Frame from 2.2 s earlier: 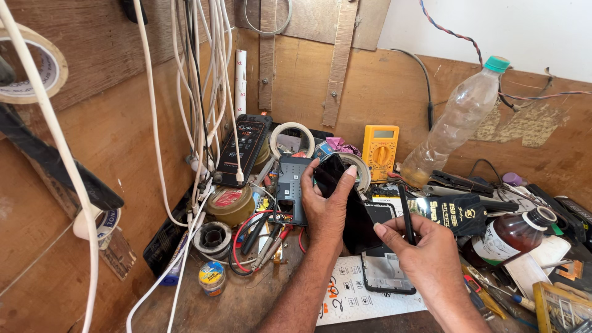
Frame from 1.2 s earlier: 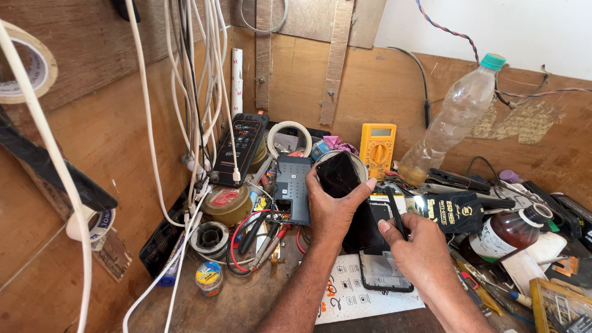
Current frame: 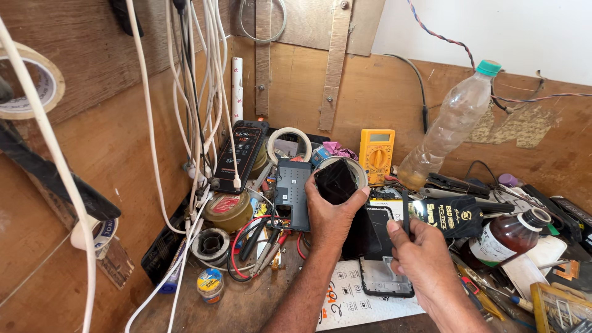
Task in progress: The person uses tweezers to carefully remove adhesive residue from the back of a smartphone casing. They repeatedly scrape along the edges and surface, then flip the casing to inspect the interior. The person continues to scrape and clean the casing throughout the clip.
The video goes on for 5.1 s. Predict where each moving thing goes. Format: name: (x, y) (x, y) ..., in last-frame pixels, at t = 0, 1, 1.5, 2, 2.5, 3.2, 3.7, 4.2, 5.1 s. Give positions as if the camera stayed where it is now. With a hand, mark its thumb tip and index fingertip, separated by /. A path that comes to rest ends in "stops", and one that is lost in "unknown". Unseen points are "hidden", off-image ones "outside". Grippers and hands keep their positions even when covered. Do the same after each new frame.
black smartphone panel: (352, 209) (344, 210) (343, 208) (343, 208) (343, 208) (337, 206) (340, 207) stops
black tweezers: (406, 216) (431, 208) (405, 216) (385, 225) (387, 228) (439, 222) (408, 239) (402, 246) (391, 246)
left hand: (366, 189)/(323, 170) (343, 178)/(341, 171) (346, 178)/(331, 169) (348, 176)/(329, 167) (348, 176)/(328, 167) (328, 174)/(329, 171) (334, 175)/(331, 171) (338, 175)/(325, 161) (335, 176)/(326, 169)
right hand: (389, 221)/(384, 236) (400, 224)/(413, 225) (378, 228)/(387, 230) (372, 235)/(387, 243) (375, 241)/(384, 245) (433, 213)/(414, 215) (385, 230)/(386, 214) (379, 236)/(379, 219) (369, 233)/(370, 216)

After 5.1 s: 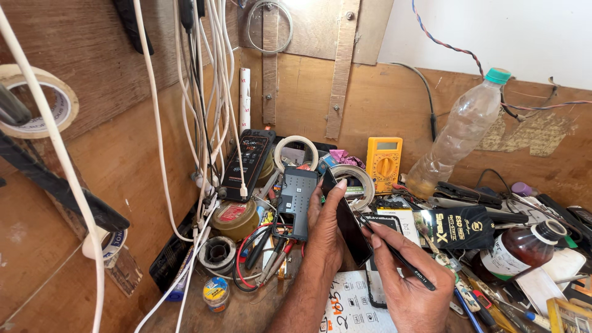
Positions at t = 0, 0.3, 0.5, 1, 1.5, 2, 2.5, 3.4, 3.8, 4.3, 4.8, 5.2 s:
black tweezers: (399, 256) (402, 255) (406, 257) (403, 259) (407, 261) (401, 258) (397, 257) (402, 261) (397, 258) (426, 245) (403, 202) (389, 202)
left hand: (341, 184)/(333, 176) (341, 184)/(334, 176) (341, 184)/(333, 177) (342, 185)/(334, 177) (345, 185)/(334, 177) (346, 185)/(335, 177) (345, 186)/(335, 177) (345, 186)/(336, 178) (346, 186)/(335, 179) (348, 185)/(333, 179) (354, 187)/(334, 174) (356, 188)/(332, 174)
right hand: (377, 242)/(378, 225) (380, 241)/(380, 224) (384, 243)/(383, 225) (380, 245)/(380, 229) (384, 248)/(382, 230) (381, 245)/(382, 228) (377, 244)/(380, 225) (381, 247)/(384, 229) (378, 244)/(381, 227) (405, 233)/(405, 218) (384, 212)/(384, 211) (366, 216)/(371, 218)

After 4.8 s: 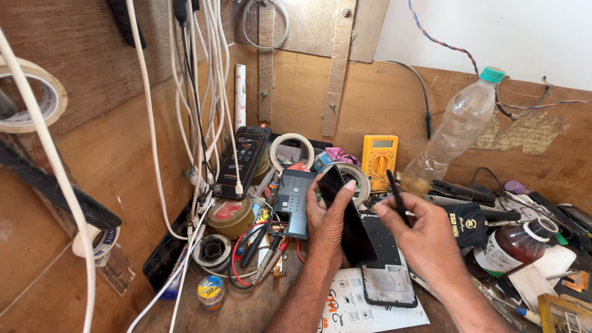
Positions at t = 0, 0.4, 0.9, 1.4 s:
black tweezers: (399, 200) (384, 200) (376, 199) (384, 193)
right hand: (379, 210)/(379, 209) (362, 214)/(366, 216) (363, 210)/(372, 215) (369, 203)/(367, 217)

